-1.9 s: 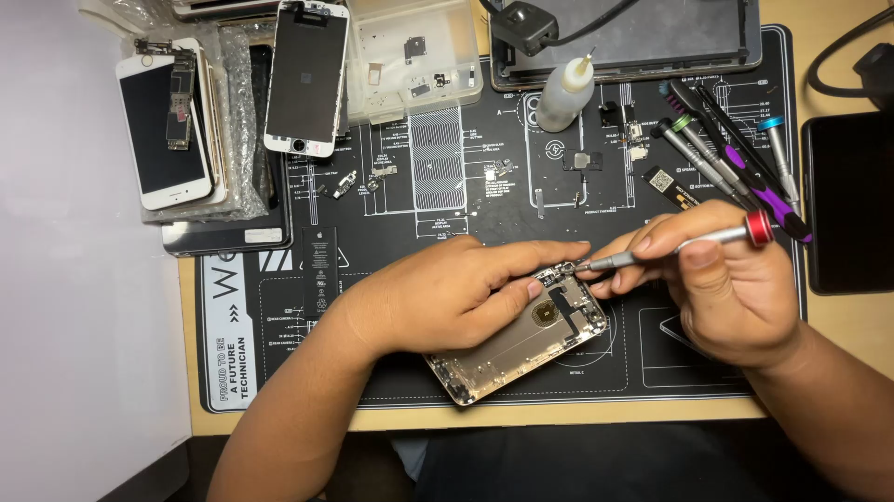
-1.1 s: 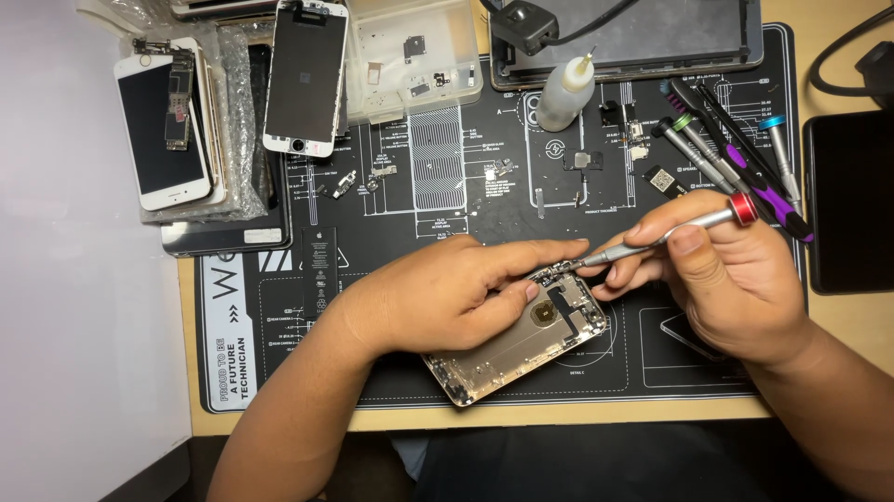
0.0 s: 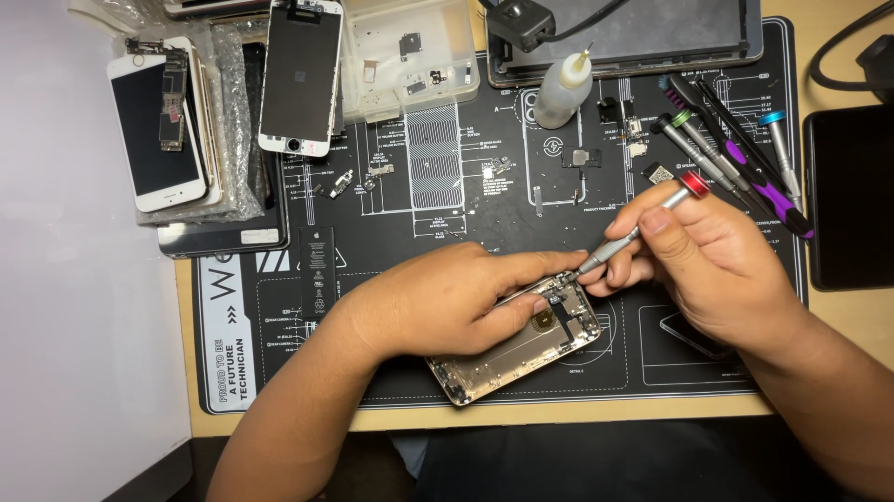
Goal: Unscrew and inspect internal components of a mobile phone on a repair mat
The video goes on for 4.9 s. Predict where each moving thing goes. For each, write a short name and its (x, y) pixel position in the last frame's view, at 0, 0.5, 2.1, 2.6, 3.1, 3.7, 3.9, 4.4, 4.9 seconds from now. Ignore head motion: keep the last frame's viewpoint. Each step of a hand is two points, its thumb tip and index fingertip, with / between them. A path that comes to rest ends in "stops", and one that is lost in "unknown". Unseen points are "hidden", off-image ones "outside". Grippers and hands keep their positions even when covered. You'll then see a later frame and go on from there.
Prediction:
gold phone back housing: (510, 337) (513, 325) (547, 268) (659, 254) (749, 243) (712, 249) (703, 252) stops
silver screwdriver with red cap: (638, 230) (723, 216) (706, 215) hidden hidden hidden outside stops
small flex cable with metal bracket: (548, 282) hidden (524, 225) (534, 251) (530, 239) stops
left hand: (537, 302)/(586, 262) (542, 300)/(583, 236) (497, 226)/(499, 223) (520, 254)/(522, 236) (523, 240)/(521, 230) (526, 236)/(508, 236) (528, 237)/(517, 232) (488, 223)/(510, 214) (479, 224)/(491, 219)
right hand: (647, 214)/(613, 235) (760, 183)/(708, 219) (642, 249)/(704, 250) unknown

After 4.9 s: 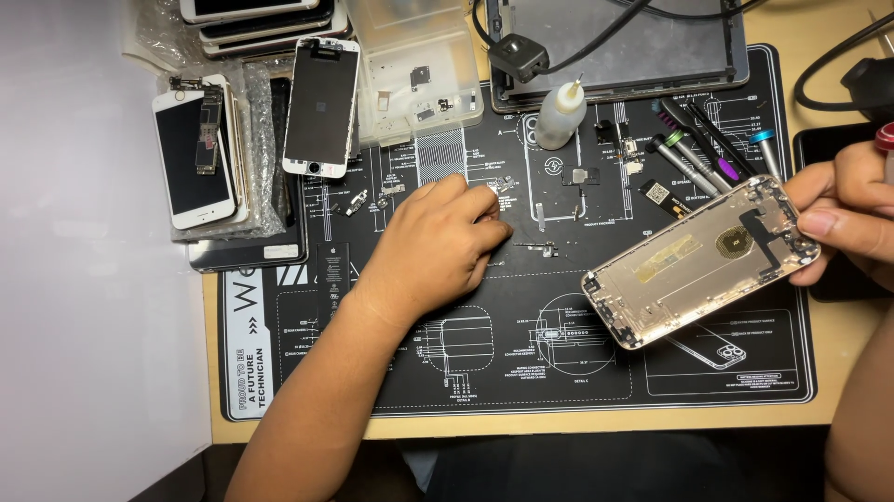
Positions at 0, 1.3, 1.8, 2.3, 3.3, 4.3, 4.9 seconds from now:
gold phone back housing: (701, 262) (556, 300) (553, 295) (553, 302) (512, 326) (546, 320) (547, 298)
silver screwdriver with red cap: (888, 160) (653, 237) (634, 243) (634, 281) (622, 242) (628, 271) (627, 250)
left hand: (485, 237)/(496, 233) (542, 264)/(569, 256) (544, 262)/(568, 253) (543, 269)/(567, 259) (513, 294)/(538, 294) (536, 286)/(560, 276) (566, 282)/(554, 277)
right hand: (806, 218)/(871, 219) (615, 263)/(634, 241) (597, 271)/(611, 258) (601, 287)/(603, 262) (623, 248)/(623, 231) (595, 289)/(583, 283) (594, 267)/(584, 263)

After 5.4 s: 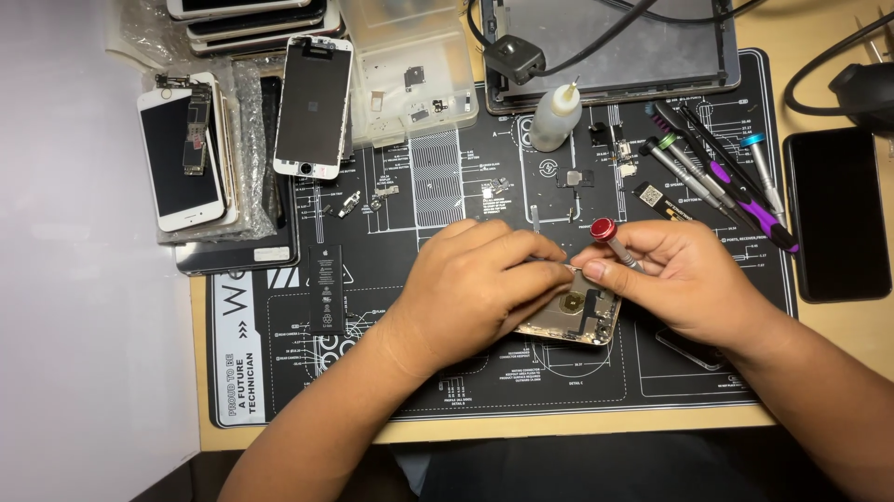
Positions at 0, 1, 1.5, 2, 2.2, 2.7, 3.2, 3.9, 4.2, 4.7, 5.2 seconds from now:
gold phone back housing: (536, 297) (524, 304) (518, 308) (458, 251) (457, 255) (459, 259) (470, 229) (556, 264) (570, 263) (575, 285) (579, 285)
silver screwdriver with red cap: (622, 251) (604, 280) (611, 283) (633, 241) (617, 248) (622, 253) (674, 226) (673, 228) (675, 223) (672, 232) (674, 233)
left hand: (566, 282)/(559, 275) (552, 295)/(535, 285) (545, 298)/(536, 286) (469, 237)/(465, 230) (471, 240)/(469, 235) (473, 243)/(471, 238) (463, 203)/(472, 155) (535, 251)/(543, 189) (526, 237)/(518, 162) (512, 223)/(514, 206) (515, 230)/(526, 215)
right hand: (588, 271)/(573, 263) (568, 297)/(558, 284) (588, 294)/(583, 289) (614, 252)/(609, 235) (606, 253)/(597, 240) (609, 254)/(597, 235) (632, 229)/(645, 221) (614, 266)/(666, 260) (609, 253)/(672, 255) (606, 261)/(673, 269) (607, 262)/(675, 270)

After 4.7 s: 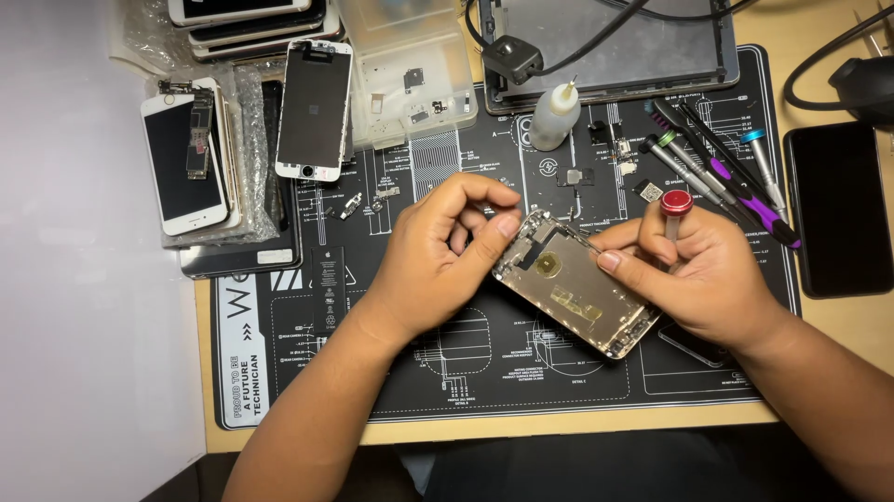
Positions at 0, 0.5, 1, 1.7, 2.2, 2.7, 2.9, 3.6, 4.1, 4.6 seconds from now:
gold phone back housing: (576, 284) (580, 284) (567, 291) (518, 363) stops
silver screwdriver with red cap: (672, 230) (673, 231) (663, 244) (649, 255) (619, 306) (572, 306) stops
left hand: (511, 223)/(513, 206) (515, 231)/(525, 215) (507, 240)/(532, 220) (504, 299)/(523, 303) (502, 296)/(519, 285) (489, 297)/(491, 301) (485, 295)/(487, 305) (485, 288)/(493, 297) (527, 318)/(518, 312) (524, 321)/(513, 300)
right hand: (606, 260)/(673, 267) (608, 262)/(675, 268) (604, 286)/(670, 279) (641, 261)/(624, 265) (586, 315)/(655, 253) (550, 316)/(572, 297) (544, 315)/(562, 296) (542, 332)/(535, 319) (554, 333)/(532, 326) (548, 341)/(528, 327)

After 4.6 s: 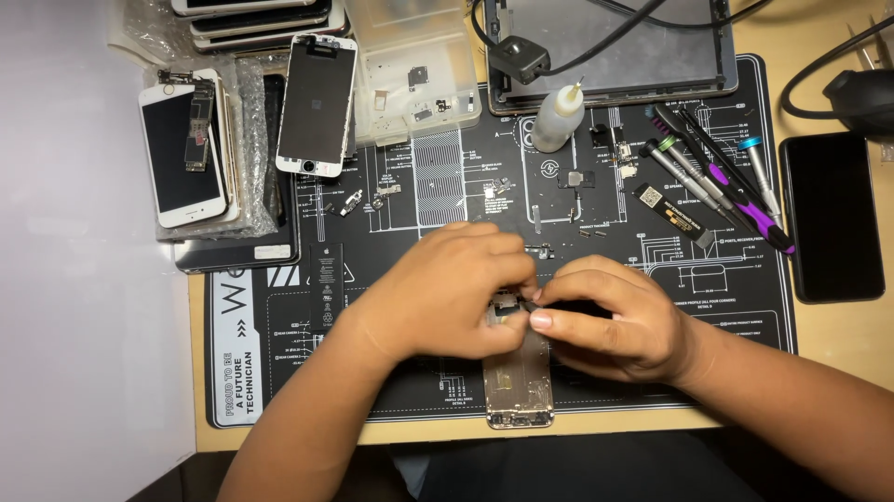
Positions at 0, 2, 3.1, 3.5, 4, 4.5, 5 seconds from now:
silver screwdriver with red cap: (573, 307) (556, 307) (569, 282) (567, 277) (592, 237) stops
left hand: (526, 318)/(515, 297) (533, 485)/(534, 488) (500, 293)/(498, 290) (503, 292)/(498, 289) (514, 294)/(494, 292) (510, 293)/(501, 292) (507, 295)/(507, 295)
right hand: (551, 337)/(532, 323) (551, 327)/(554, 303) (551, 296)/(580, 248) (552, 294)/(581, 233) (569, 264)/(614, 185) (575, 255)/(618, 180) (579, 256)/(624, 181)

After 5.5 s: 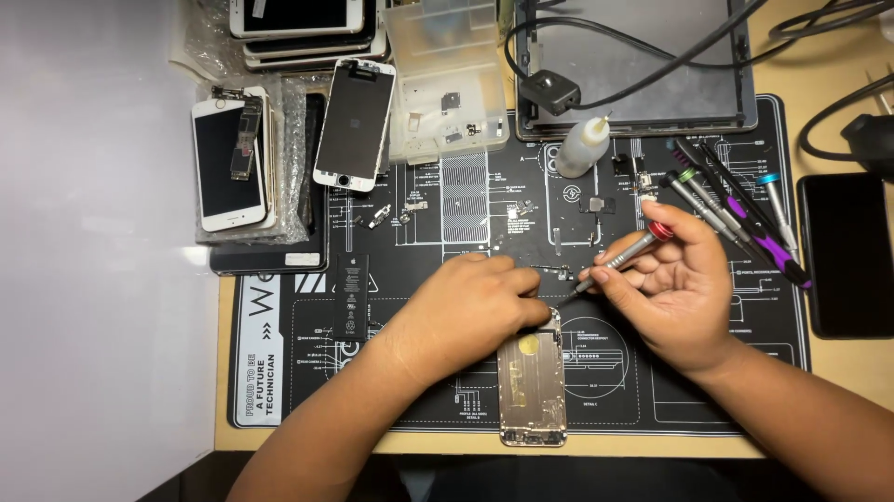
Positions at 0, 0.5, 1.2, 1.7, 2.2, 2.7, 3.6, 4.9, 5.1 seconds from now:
left hand: (526, 322)/(525, 321) (531, 306)/(531, 319) (530, 317)/(529, 310) (532, 319)/(522, 310) (535, 315)/(521, 308) (536, 315)/(522, 301) (531, 313)/(524, 308) stops

